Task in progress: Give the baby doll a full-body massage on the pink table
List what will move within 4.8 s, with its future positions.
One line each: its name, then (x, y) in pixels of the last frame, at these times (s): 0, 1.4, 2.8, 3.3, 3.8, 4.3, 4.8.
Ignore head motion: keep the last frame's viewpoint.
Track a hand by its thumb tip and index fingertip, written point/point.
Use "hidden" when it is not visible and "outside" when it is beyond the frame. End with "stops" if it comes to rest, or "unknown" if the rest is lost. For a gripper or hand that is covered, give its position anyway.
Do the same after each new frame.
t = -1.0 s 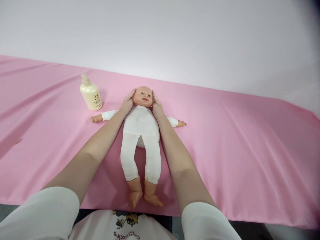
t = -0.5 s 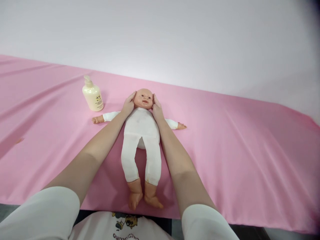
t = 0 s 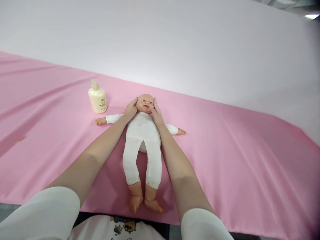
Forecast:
left hand: (139, 97)/(144, 99) (103, 77)/(103, 75) (171, 112)/(180, 77) (186, 134)/(192, 96) (169, 110)/(173, 104) (154, 126)/(157, 123) (143, 122)/(147, 116)
right hand: (150, 105)/(155, 97) (143, 110)/(138, 93) (180, 108)/(188, 70) (197, 94)/(187, 68) (144, 116)/(135, 111) (133, 135)/(129, 134) (144, 141)/(140, 130)

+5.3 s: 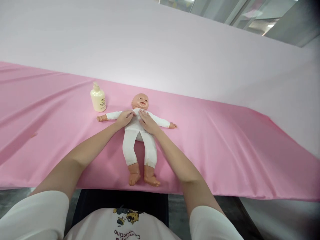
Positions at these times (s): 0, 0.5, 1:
right hand: (138, 119)/(138, 111) (140, 120)/(140, 113) (136, 126)/(134, 117)

